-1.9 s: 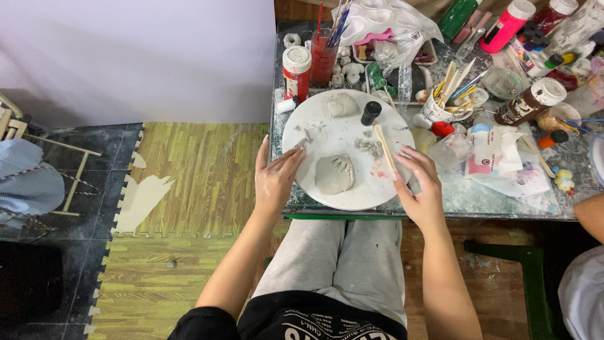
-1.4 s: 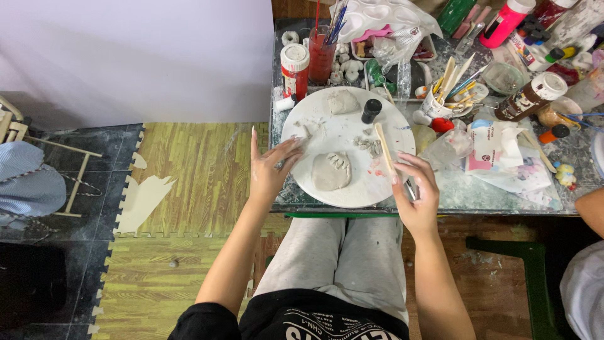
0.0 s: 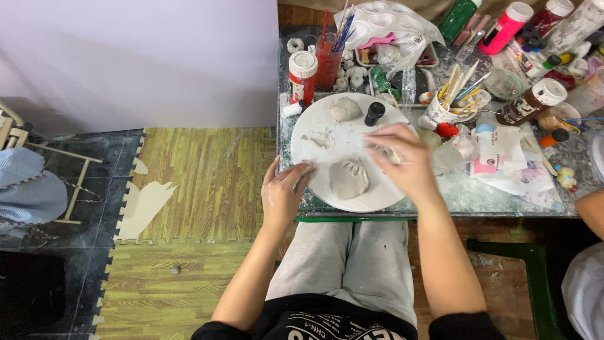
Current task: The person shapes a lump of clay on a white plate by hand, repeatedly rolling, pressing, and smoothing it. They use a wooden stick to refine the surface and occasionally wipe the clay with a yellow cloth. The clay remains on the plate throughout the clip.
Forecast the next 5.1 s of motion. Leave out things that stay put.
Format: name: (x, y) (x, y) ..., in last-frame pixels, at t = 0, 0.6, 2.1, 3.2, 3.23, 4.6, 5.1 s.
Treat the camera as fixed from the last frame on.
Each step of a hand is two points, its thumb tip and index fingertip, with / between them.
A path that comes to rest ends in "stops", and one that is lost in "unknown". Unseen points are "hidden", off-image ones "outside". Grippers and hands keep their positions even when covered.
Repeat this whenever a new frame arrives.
left hand: (309, 175)/(309, 167) (366, 188)/(371, 142) (358, 161)/(358, 124) (361, 165)/(350, 131) (366, 168)/(354, 132) (366, 179)/(363, 139) (370, 174)/(370, 135)
right hand: (362, 157)/(362, 140) (388, 216)/(371, 169) (373, 211)/(380, 160) (412, 176)/(401, 142) (408, 176)/(397, 139) (408, 210)/(379, 153) (410, 208)/(387, 159)

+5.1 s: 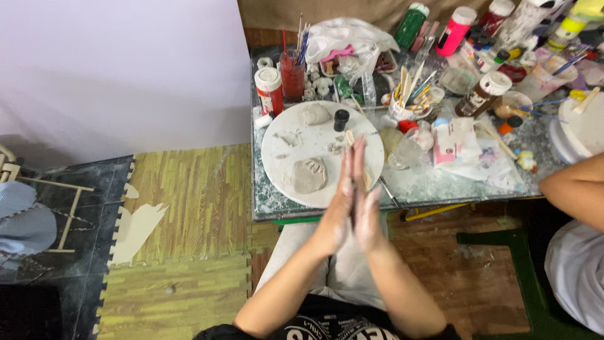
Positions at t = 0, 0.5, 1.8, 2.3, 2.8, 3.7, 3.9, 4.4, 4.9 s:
rolled clay strip: hidden hidden (314, 191) (314, 190) (316, 186) (319, 182) (322, 182) (326, 171) (348, 200)
left hand: (334, 172)/(335, 137) (329, 171)/(331, 135) (312, 171)/(325, 147) (311, 171)/(330, 149) (307, 172)/(329, 151) (307, 177)/(333, 182) (313, 177)/(335, 193) (317, 162)/(342, 181) (299, 174)/(319, 183)
right hand: (375, 200)/(353, 158) (393, 193)/(353, 159) (323, 205)/(319, 185) (328, 204)/(325, 188) (328, 195)/(329, 184) (329, 192)/(334, 186) (328, 196)/(329, 187) (332, 180)/(330, 173) (352, 201)/(364, 196)

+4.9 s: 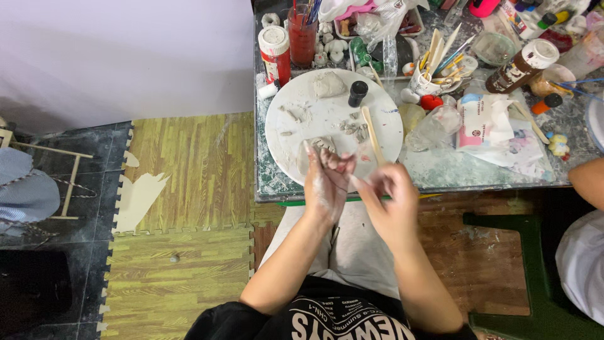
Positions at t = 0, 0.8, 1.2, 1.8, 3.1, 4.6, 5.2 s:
rolled clay strip: (357, 181) (343, 187) (337, 190) (324, 173) (323, 175) (318, 171) hidden
small clay piece: hidden (270, 152) (274, 159) (296, 131) (303, 138) stops
left hand: (305, 150)/(327, 161) (275, 144)/(291, 137) (283, 152)/(294, 149) (307, 149)/(304, 124) (313, 184)/(314, 172) (308, 178)/(305, 160) (318, 196)/(306, 165)
right hand: (362, 182)/(375, 178) (334, 242)/(336, 242) (349, 195)/(352, 185) (328, 181)/(328, 173) (334, 194)/(330, 170) (330, 191)/(325, 173) (324, 197)/(321, 167)

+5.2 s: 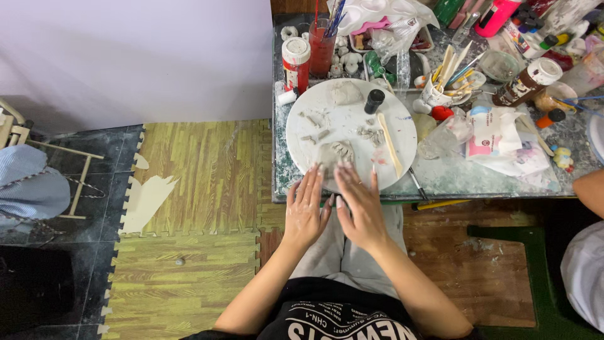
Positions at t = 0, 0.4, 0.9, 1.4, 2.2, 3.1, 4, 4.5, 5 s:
flat ridged clay slab: (334, 159) (338, 160) (344, 163) (348, 161) (353, 161) (368, 159) stops
small clay piece: (323, 134) (323, 134) (323, 134) (323, 134) (323, 134) (323, 134) (323, 134) (323, 134) (338, 146)
left hand: (329, 200)/(319, 170) (325, 190)/(325, 170) (333, 188)/(338, 171) (338, 189)/(338, 176) (335, 189)/(334, 166) (349, 204)/(353, 179) (346, 186)/(342, 157) (312, 157)/(315, 136) (340, 159)/(340, 145)
right hand: (336, 202)/(334, 172) (355, 182)/(350, 162) (357, 190)/(349, 181) (363, 191)/(352, 183) (355, 191)/(351, 184) (367, 201)/(374, 178) (384, 190)/(395, 161) (346, 189)/(380, 148) (361, 191)/(386, 146)

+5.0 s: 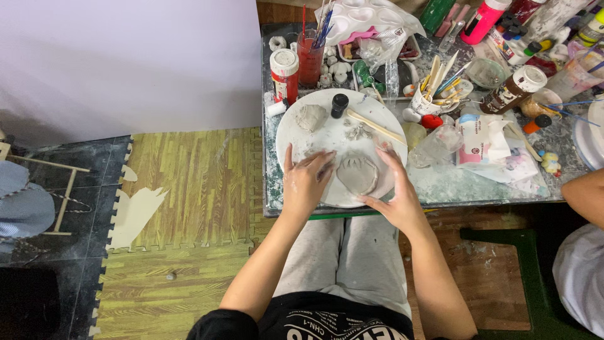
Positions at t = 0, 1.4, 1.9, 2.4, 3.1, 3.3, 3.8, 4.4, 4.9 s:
flat ridged clay slab: (357, 174) (357, 174) (357, 174) (357, 174) (357, 174) (357, 174) (367, 171) (373, 171) (377, 169)
small clay piece: (329, 161) hidden hidden (326, 193) (345, 185) (347, 189) (356, 188) hidden hidden
left hand: (332, 168)/(332, 154) (317, 194)/(346, 126) (325, 166)/(334, 129) (299, 168)/(324, 134) (325, 188)/(331, 169) (337, 206)/(344, 186) (357, 220)/(349, 183) (359, 215)/(360, 187) (365, 216)/(361, 181)
right hand: (355, 201)/(378, 155) (344, 241)/(344, 174) (347, 223)/(346, 164) (336, 204)/(336, 188) (352, 194)/(356, 190) (351, 199)/(356, 195) (365, 201)/(366, 193) (370, 212)/(378, 184) (377, 197)/(376, 179)

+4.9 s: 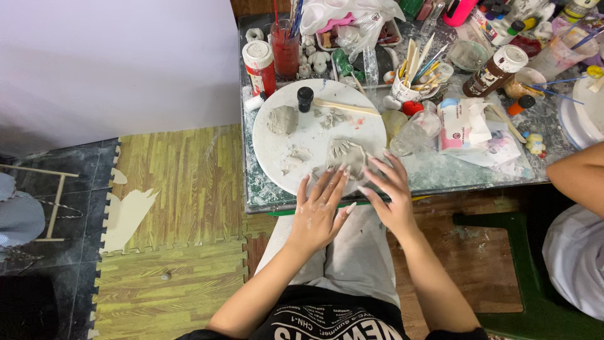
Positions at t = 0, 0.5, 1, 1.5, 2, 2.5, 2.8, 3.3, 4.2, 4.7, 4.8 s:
left hand: (350, 207)/(345, 172) (347, 215)/(334, 174) (348, 215)/(339, 179) (351, 218)/(332, 174) (346, 208)/(335, 172) (340, 182)/(342, 145) (330, 188)/(332, 157) (332, 198)/(336, 170) (347, 205)/(348, 171) (357, 208)/(356, 170) (357, 208)/(353, 169)
right hand: (363, 188)/(360, 170) (356, 182)/(352, 177) (354, 180)/(353, 177) (351, 177)/(349, 173) (352, 181)/(353, 162) (350, 180)/(352, 173) (346, 180)/(349, 176) (348, 192)/(351, 171) (371, 190)/(375, 164) (362, 197)/(367, 165) (365, 191)/(366, 162)

